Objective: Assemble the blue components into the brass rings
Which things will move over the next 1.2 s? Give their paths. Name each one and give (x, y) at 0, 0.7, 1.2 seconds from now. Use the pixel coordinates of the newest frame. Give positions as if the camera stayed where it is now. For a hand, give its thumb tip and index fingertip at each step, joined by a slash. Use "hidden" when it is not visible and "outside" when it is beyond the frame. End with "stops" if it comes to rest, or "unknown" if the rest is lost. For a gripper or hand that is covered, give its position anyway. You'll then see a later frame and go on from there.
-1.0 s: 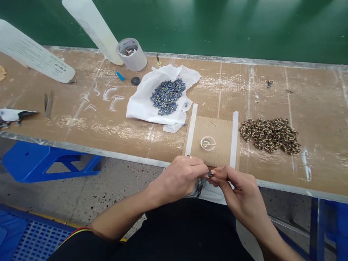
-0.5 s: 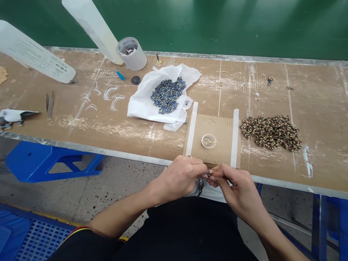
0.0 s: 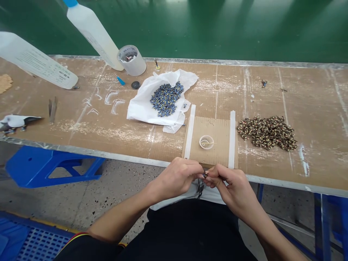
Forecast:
small blue component: (204, 175) (206, 171) (214, 176)
small brass ring: (207, 173) (211, 172) (214, 182)
left hand: (198, 173)/(199, 181) (201, 169)/(204, 168) (208, 171)/(211, 172)
right hand: (210, 175)/(212, 185) (213, 178)/(211, 171) (220, 187)/(219, 186)

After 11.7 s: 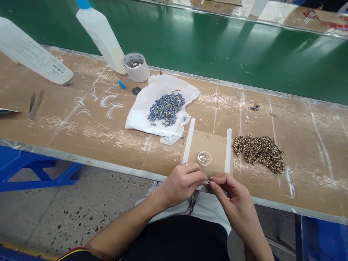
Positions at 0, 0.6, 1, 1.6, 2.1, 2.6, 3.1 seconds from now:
small brass ring: (212, 179) (207, 179) (204, 178) (208, 177) (209, 176) (207, 178) (209, 178)
left hand: (206, 180)/(207, 184) (201, 178)/(200, 185) (200, 178)/(198, 186) (203, 177)/(204, 183) (202, 177)/(203, 186) (196, 178)/(196, 189) (204, 180)/(202, 190)
right hand: (213, 184)/(212, 188) (208, 183)/(212, 193) (206, 181)/(210, 192) (210, 180)/(208, 178) (210, 181)/(208, 185) (209, 183)/(212, 191) (211, 183)/(209, 181)

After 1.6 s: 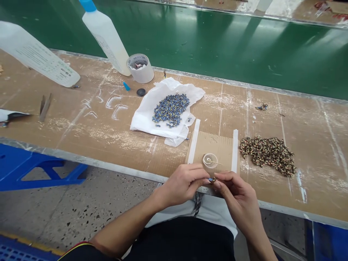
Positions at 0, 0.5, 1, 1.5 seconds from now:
left hand: (209, 180)/(211, 186) (209, 179)/(209, 189) (202, 180)/(203, 191) (211, 183)/(209, 193)
right hand: (217, 183)/(215, 181) (216, 184)/(215, 188) (216, 185)/(219, 194) (218, 186)/(215, 184)

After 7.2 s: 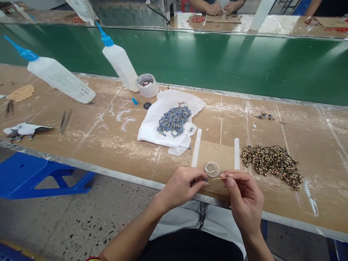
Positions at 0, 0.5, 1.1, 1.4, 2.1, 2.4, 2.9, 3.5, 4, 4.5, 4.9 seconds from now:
thin wooden toothpick: (219, 178) (217, 180) (215, 181) (216, 181) (215, 171) stops
small blue component: (208, 181) (208, 181) (208, 182) (208, 182) (206, 182) (206, 181) (206, 181) (211, 187) (216, 185) (215, 187) (215, 190)
small brass ring: hidden hidden hidden hidden hidden hidden (244, 168) (250, 172) (221, 185) (220, 185) (219, 188)
left hand: (207, 183)/(208, 184) (208, 183)/(209, 184) (207, 184)/(208, 185) (207, 184)/(208, 186) (205, 183)/(206, 184) (204, 181)/(205, 184) (204, 181)/(205, 183) (210, 188)/(211, 189) (213, 187)/(218, 187) (215, 188)/(217, 190) (213, 187)/(212, 193)
right hand: (229, 181)/(229, 180) (224, 183)/(223, 181) (222, 186)/(222, 183) (222, 185)/(221, 183) (220, 175)/(217, 170) (256, 171)/(257, 166) (249, 173)/(244, 166) (254, 177)/(249, 174) (224, 190)/(223, 187) (221, 193)/(220, 190) (220, 193)/(219, 200)

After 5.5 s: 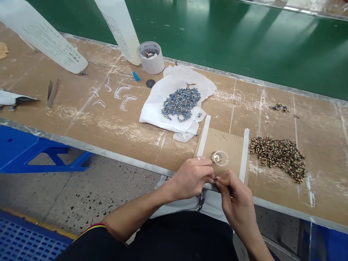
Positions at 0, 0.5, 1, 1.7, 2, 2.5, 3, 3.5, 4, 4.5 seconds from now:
small blue component: (215, 180) (219, 176) (220, 176) (219, 179) (223, 179) (239, 192) (296, 130) (276, 158) (260, 188) (260, 240)
small brass ring: (217, 178) (223, 175) (223, 176) (222, 176) (226, 178) (242, 192) (301, 131) (283, 160) (265, 191) (260, 236)
left hand: (212, 176)/(210, 184) (220, 178)/(219, 180) (219, 176)/(217, 181) (217, 176)/(214, 183) (220, 179)/(218, 188) (249, 192)/(236, 214) (181, 120)/(180, 114) (218, 158)/(229, 149) (264, 193)/(254, 192) (258, 258)/(247, 247)
right hand: (221, 182)/(224, 194) (225, 181)/(224, 182) (226, 181)/(224, 181) (224, 181)/(226, 189) (229, 184)/(225, 177) (240, 194)/(237, 191) (295, 134)/(290, 134) (281, 166)/(282, 164) (265, 194)/(268, 197) (260, 239)/(265, 253)

